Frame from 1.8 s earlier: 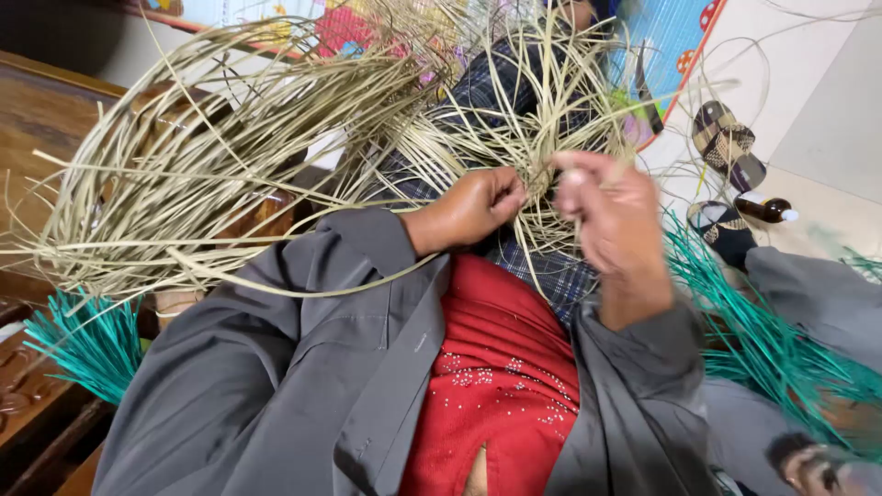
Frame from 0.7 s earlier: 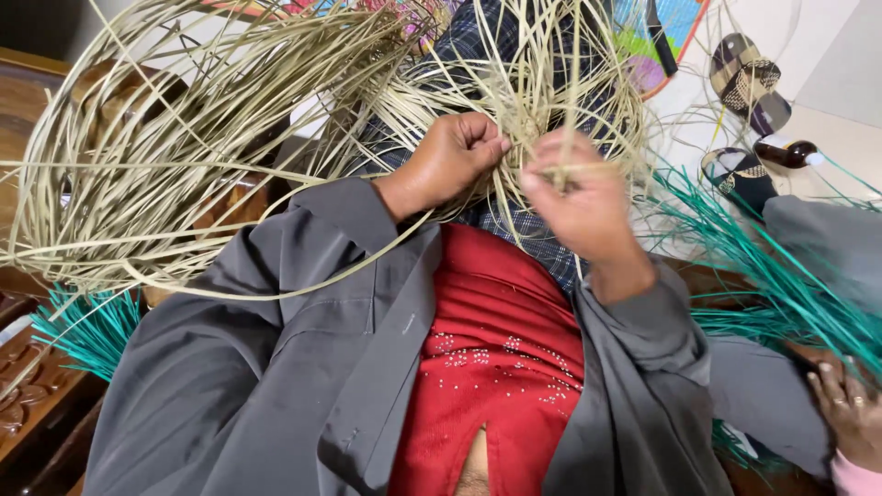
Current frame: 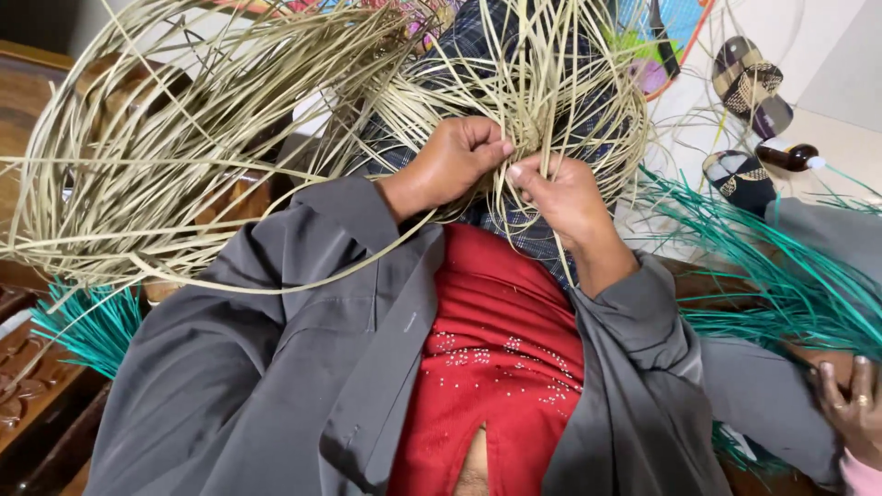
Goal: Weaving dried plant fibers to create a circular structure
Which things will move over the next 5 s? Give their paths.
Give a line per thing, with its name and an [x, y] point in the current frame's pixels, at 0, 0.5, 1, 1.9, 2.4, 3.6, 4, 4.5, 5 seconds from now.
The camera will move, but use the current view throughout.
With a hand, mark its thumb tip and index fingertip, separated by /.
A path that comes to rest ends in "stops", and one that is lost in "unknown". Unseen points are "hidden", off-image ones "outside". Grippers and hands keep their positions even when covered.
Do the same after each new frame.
right hand: [514, 174]/[513, 176] [528, 157]/[523, 151] [526, 149]/[519, 137] [520, 178]/[513, 172] [512, 173]/[511, 175] [515, 154]/[508, 136] [496, 175]/[495, 174] [503, 168]/[503, 178] [563, 129]/[557, 89]

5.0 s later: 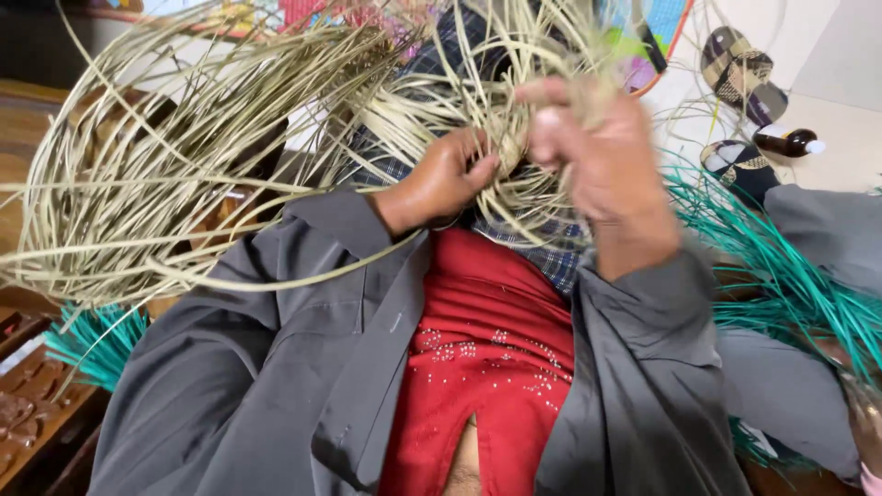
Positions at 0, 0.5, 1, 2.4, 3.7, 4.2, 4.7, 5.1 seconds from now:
left hand: [490, 164]/[492, 159] [487, 151]/[484, 148] [476, 148]/[471, 153] [499, 154]/[498, 157] [494, 158]/[485, 152] [499, 155]/[489, 153] stops
right hand: [544, 126]/[534, 87] [493, 139]/[494, 134] [554, 145]/[550, 146] [512, 137]/[503, 136] unknown

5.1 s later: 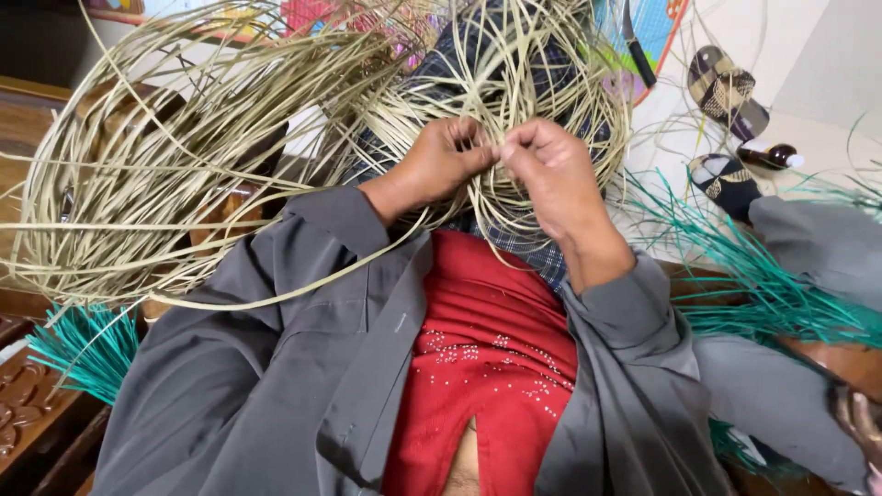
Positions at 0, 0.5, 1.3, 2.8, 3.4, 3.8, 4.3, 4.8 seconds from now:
woven straw piece with long loose strands: [503, 141] [518, 140] [487, 126] [487, 134] [494, 140] [504, 152] [500, 149] [499, 144]
left hand: [498, 153]/[488, 154] [499, 157]/[486, 157] [446, 143]/[446, 149] [457, 162]/[461, 168] [471, 167]/[477, 170] [486, 183]/[490, 187] [483, 186]/[478, 189] [475, 173]/[474, 177]
right hand: [495, 153]/[494, 151] [381, 232]/[380, 229] [432, 197]/[433, 184] [474, 175]/[478, 182] [553, 176]/[531, 180] [498, 199]/[495, 198] [503, 157]/[493, 149] [483, 158]/[476, 151]

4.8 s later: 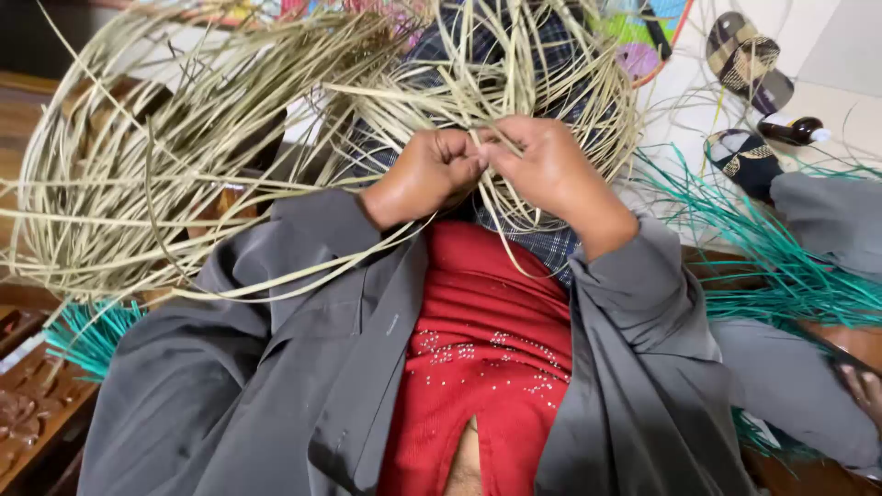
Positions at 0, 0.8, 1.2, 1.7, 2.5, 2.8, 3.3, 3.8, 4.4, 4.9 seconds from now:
left hand: [480, 165]/[479, 170] [484, 153]/[481, 161] [498, 172]/[487, 170] [489, 167]/[490, 170] [487, 156]/[484, 165] [486, 158]/[485, 162] [484, 158]/[487, 160] [483, 165]/[481, 165] [479, 153]/[479, 160] [467, 138]/[466, 143]
right hand: [488, 150]/[482, 142] [509, 182]/[504, 179] [510, 162]/[502, 161] [502, 155]/[497, 152] [520, 187]/[513, 184] [508, 184]/[500, 187] [513, 179]/[511, 175] [528, 133]/[537, 134] [493, 150]/[494, 151] [503, 168]/[502, 178]

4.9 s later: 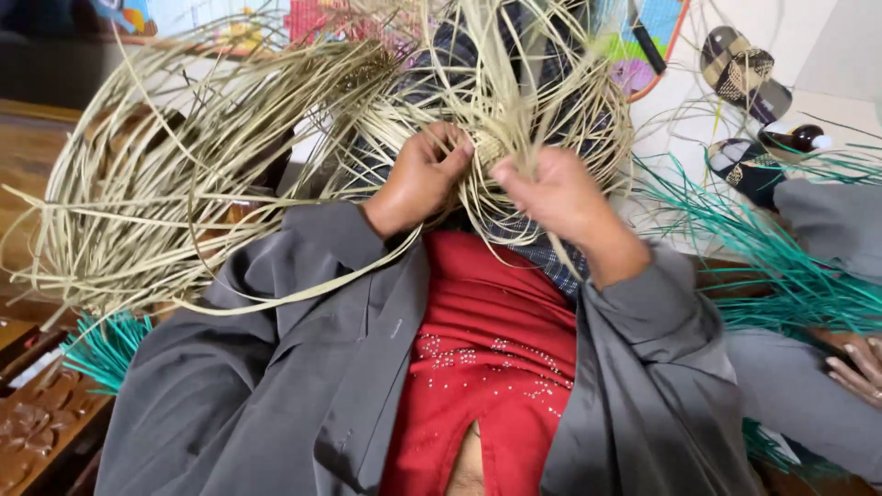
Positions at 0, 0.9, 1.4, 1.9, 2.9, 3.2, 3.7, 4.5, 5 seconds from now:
left hand: [468, 148]/[467, 153] [468, 159]/[471, 160] [476, 159]/[479, 157] [477, 153]/[478, 155] [472, 165]/[478, 152] [474, 162]/[471, 161] [475, 168]/[481, 159] [477, 171]/[481, 165] [486, 172]/[483, 171]
right hand: [503, 176]/[503, 186] [504, 145]/[501, 130] [472, 144]/[475, 150] [533, 162]/[543, 172] [494, 137]/[481, 124] [488, 147]/[477, 139] [488, 139]/[474, 139] [485, 141]/[477, 143] [480, 136]/[492, 151]

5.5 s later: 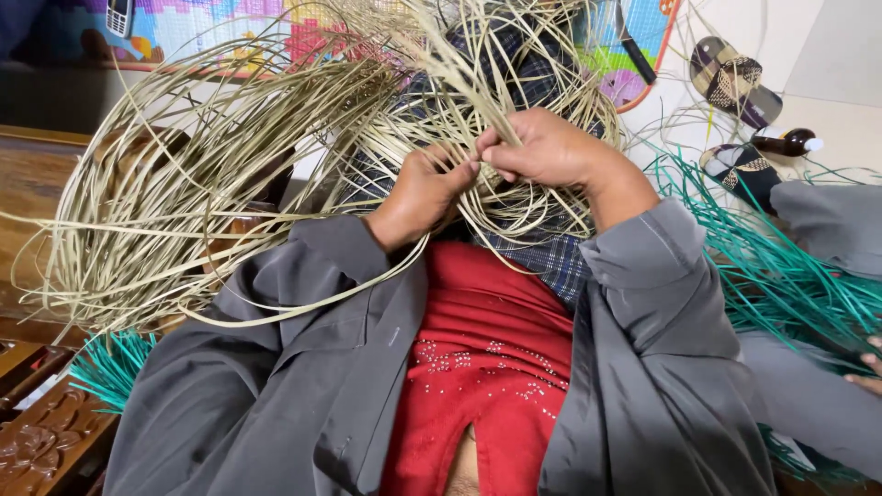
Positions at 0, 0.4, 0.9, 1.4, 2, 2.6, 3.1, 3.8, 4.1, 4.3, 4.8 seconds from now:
woven straw piece with long loose strands: [485, 163] [485, 163] [482, 158] [488, 154] [479, 144] [480, 142] [469, 132] [483, 136] stops
left hand: [476, 169]/[476, 163] [483, 167]/[480, 161] [472, 154]/[473, 155] [481, 165]/[476, 167] [469, 155]/[463, 161] [253, 129]/[232, 94] [18, 288]/[19, 273] [473, 147]/[471, 144] [472, 143]/[465, 138] [477, 143]/[465, 136] [480, 142]/[467, 133]
right hand: [491, 154]/[486, 161] [488, 158]/[490, 159] [499, 174]/[501, 169] unknown

